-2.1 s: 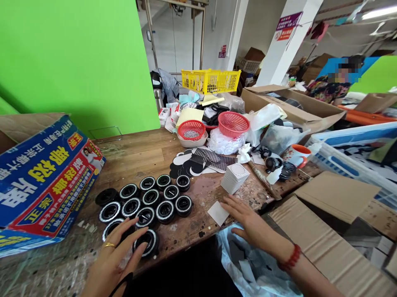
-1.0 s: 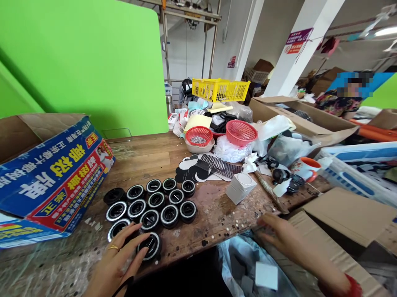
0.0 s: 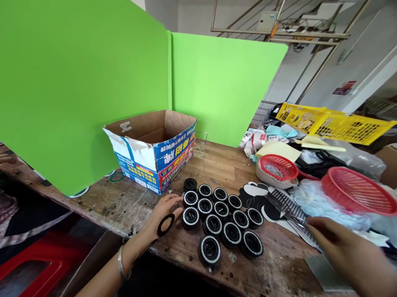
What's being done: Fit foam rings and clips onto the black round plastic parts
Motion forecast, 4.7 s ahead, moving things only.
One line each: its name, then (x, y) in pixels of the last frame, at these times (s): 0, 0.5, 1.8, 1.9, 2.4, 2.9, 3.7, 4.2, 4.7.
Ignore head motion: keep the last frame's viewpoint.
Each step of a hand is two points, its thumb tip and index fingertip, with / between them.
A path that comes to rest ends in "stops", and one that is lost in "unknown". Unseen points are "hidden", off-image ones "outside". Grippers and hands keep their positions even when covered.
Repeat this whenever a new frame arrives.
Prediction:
thin adhesive ring: (294, 219) (189, 182) stops
black round plastic part: (210, 250) (210, 250) (210, 250) (210, 250) (210, 250) (210, 250) (210, 250) (213, 258) (205, 258)
black foam ring: (166, 224) (173, 205) hidden hidden (170, 204) (167, 244) outside (223, 270) (231, 262)
black foam ring: hidden hidden hidden hidden (153, 227) (149, 290) hidden hidden (159, 294)
left hand: (180, 208)/(184, 201) (180, 192)/(186, 181) (179, 192)/(186, 184) (179, 191)/(186, 185) (180, 197)/(187, 184) (189, 224)/(187, 214) (196, 234)/(195, 225) (211, 253)/(219, 247) (207, 248)/(201, 249)
right hand: (305, 230)/(306, 228) (194, 183)/(192, 187) (199, 186)/(195, 191) (199, 186)/(195, 191) (206, 193)/(201, 189) (195, 256)/(192, 264) outside (234, 273)/(234, 289) (241, 267)/(240, 277)

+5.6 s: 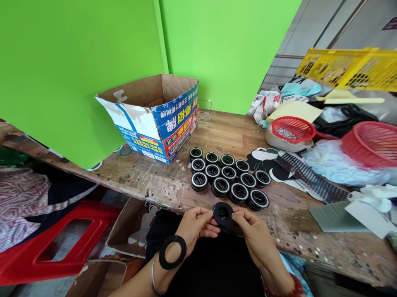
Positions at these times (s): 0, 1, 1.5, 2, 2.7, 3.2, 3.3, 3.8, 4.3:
black round plastic part: (222, 216) (221, 216) (222, 217) (220, 215) (163, 174) stops
black round plastic part: (221, 186) (221, 186) (221, 186) (221, 186) (218, 188) (218, 199) stops
black foam ring: (223, 213) (221, 213) (222, 214) (220, 213) (163, 172) stops
black foam ring: (172, 252) (179, 249) (186, 240) (180, 246) (137, 205) (170, 227) (177, 228) (183, 253) (197, 230)
left hand: (216, 210)/(213, 217) (222, 209)/(214, 206) (227, 205)/(217, 208) (224, 210)/(214, 206) (163, 170)/(155, 169) (203, 184)/(198, 185) (210, 184)/(204, 186) (206, 181)/(203, 184) (217, 194)/(213, 195)
right hand: (231, 213)/(232, 220) (230, 212)/(235, 220) (226, 201)/(228, 210) (223, 214)/(225, 208) (220, 197)/(216, 194) (217, 213)/(213, 215) (206, 221)/(203, 226) (198, 265)/(192, 270) (244, 269)/(244, 280)

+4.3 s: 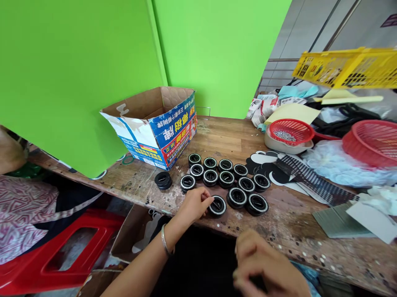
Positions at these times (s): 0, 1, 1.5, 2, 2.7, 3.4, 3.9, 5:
white backing paper square: (373, 221) (373, 221) (373, 221) (373, 221) (373, 221) (373, 221) (370, 214) (320, 236)
black round plastic part: (216, 205) (210, 214) (211, 214) (210, 214) (211, 214) (159, 175) stops
black round plastic part: (187, 182) (187, 182) (187, 182) (187, 182) (187, 182) (187, 182) (189, 183) (216, 196)
black foam ring: (192, 236) (211, 211) (211, 211) (210, 211) (211, 211) (158, 173) stops
left hand: (214, 199)/(211, 201) (204, 207)/(203, 215) (205, 207)/(203, 215) (208, 207)/(203, 206) (217, 209)/(209, 205) (160, 170)/(156, 172) (194, 190)/(184, 182) (216, 204)/(212, 192)
right hand: (234, 274)/(235, 285) (218, 209)/(218, 212) (217, 209)/(218, 214) (219, 210)/(223, 219) (213, 209)/(216, 209) (247, 230)/(248, 236) (378, 229)/(370, 216) (270, 208)/(262, 198)

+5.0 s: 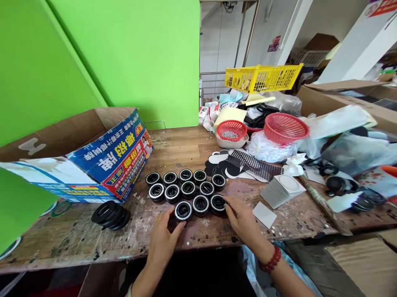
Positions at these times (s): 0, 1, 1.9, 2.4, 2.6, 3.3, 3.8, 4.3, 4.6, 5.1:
white backing paper square: (264, 214) (264, 214) (264, 214) (266, 228) hidden hidden hidden hidden hidden hidden
black die-cut foam strip: hidden hidden hidden hidden hidden hidden (228, 170) (231, 163) (165, 197) (159, 214)
left hand: (181, 221)/(176, 209) (181, 219)/(177, 204) (184, 220)/(177, 203) (186, 220)/(177, 202) (186, 220)/(178, 202) (186, 220)/(178, 202) (183, 221)/(177, 204) (180, 220)/(176, 206) (165, 206)/(179, 198) (157, 211)/(170, 218)
right hand: (227, 204)/(220, 198) (240, 176)/(236, 173) (275, 200)/(275, 202) (271, 244)/(261, 227) (309, 259)/(296, 254) (241, 192)/(237, 196) (230, 172)/(231, 173) (243, 161)/(238, 167) (184, 218)/(173, 214) (169, 213)/(163, 213)

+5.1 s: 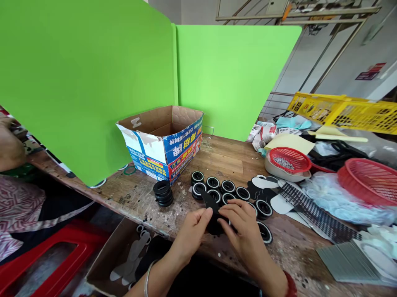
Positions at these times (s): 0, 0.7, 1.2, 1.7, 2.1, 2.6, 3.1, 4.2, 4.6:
black die-cut foam strip: (213, 213) (215, 218) (218, 217) (214, 209) (217, 232) (218, 224) (219, 230) (231, 275) outside
black foam ring: hidden hidden (219, 234) (192, 240) (190, 258) (191, 249) (185, 251) (203, 271) (200, 269)
black foam ring: hidden hidden hidden hidden (219, 219) (238, 223) (193, 218) (210, 232) (207, 231)
black foam ring: hidden hidden hidden hidden hidden hidden hidden (264, 243) (251, 243)
left hand: (217, 210)/(220, 221) (219, 212)/(219, 221) (223, 215)/(219, 226) (223, 218)/(215, 221) (220, 228)/(213, 233) (224, 231)/(221, 227) (218, 224)/(218, 225) (238, 260)/(237, 242) (242, 250)/(230, 232)
right hand: (221, 216)/(216, 214) (226, 224)/(222, 223) (228, 231)/(225, 239) (210, 234)/(212, 228) (220, 215)/(218, 223) (238, 217)/(235, 222) (227, 226)/(220, 224) (270, 242)/(264, 248) outside

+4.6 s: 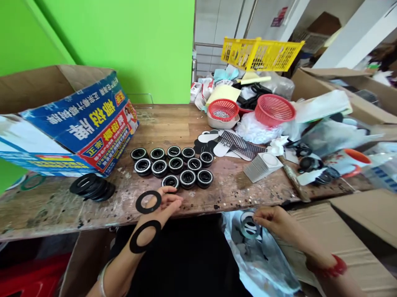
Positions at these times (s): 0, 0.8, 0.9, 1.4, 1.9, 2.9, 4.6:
black round plastic part: (170, 182) (170, 182) (170, 182) (170, 182) (169, 186) (154, 198) (153, 199)
black foam ring: (145, 236) (123, 233) (123, 236) (131, 233) (125, 234) (116, 234) (126, 213)
black foam ring: (148, 201) (133, 202) (129, 203) (133, 205) (147, 199) (111, 210) (123, 193)
black foam ring: (185, 192) (168, 202) (164, 200) (168, 193) (180, 183) (149, 196) (149, 197)
left hand: (182, 201)/(175, 191) (165, 201)/(163, 203) (161, 200)/(158, 203) (164, 198)/(163, 199) (166, 199)/(165, 181) (140, 198)/(139, 203) (151, 189)/(150, 191)
right hand: (251, 218)/(258, 230) (182, 197)/(174, 196) (178, 195)/(174, 189) (171, 190)/(178, 196) (181, 184)/(189, 192) (152, 192)/(156, 192) (142, 189)/(155, 193)

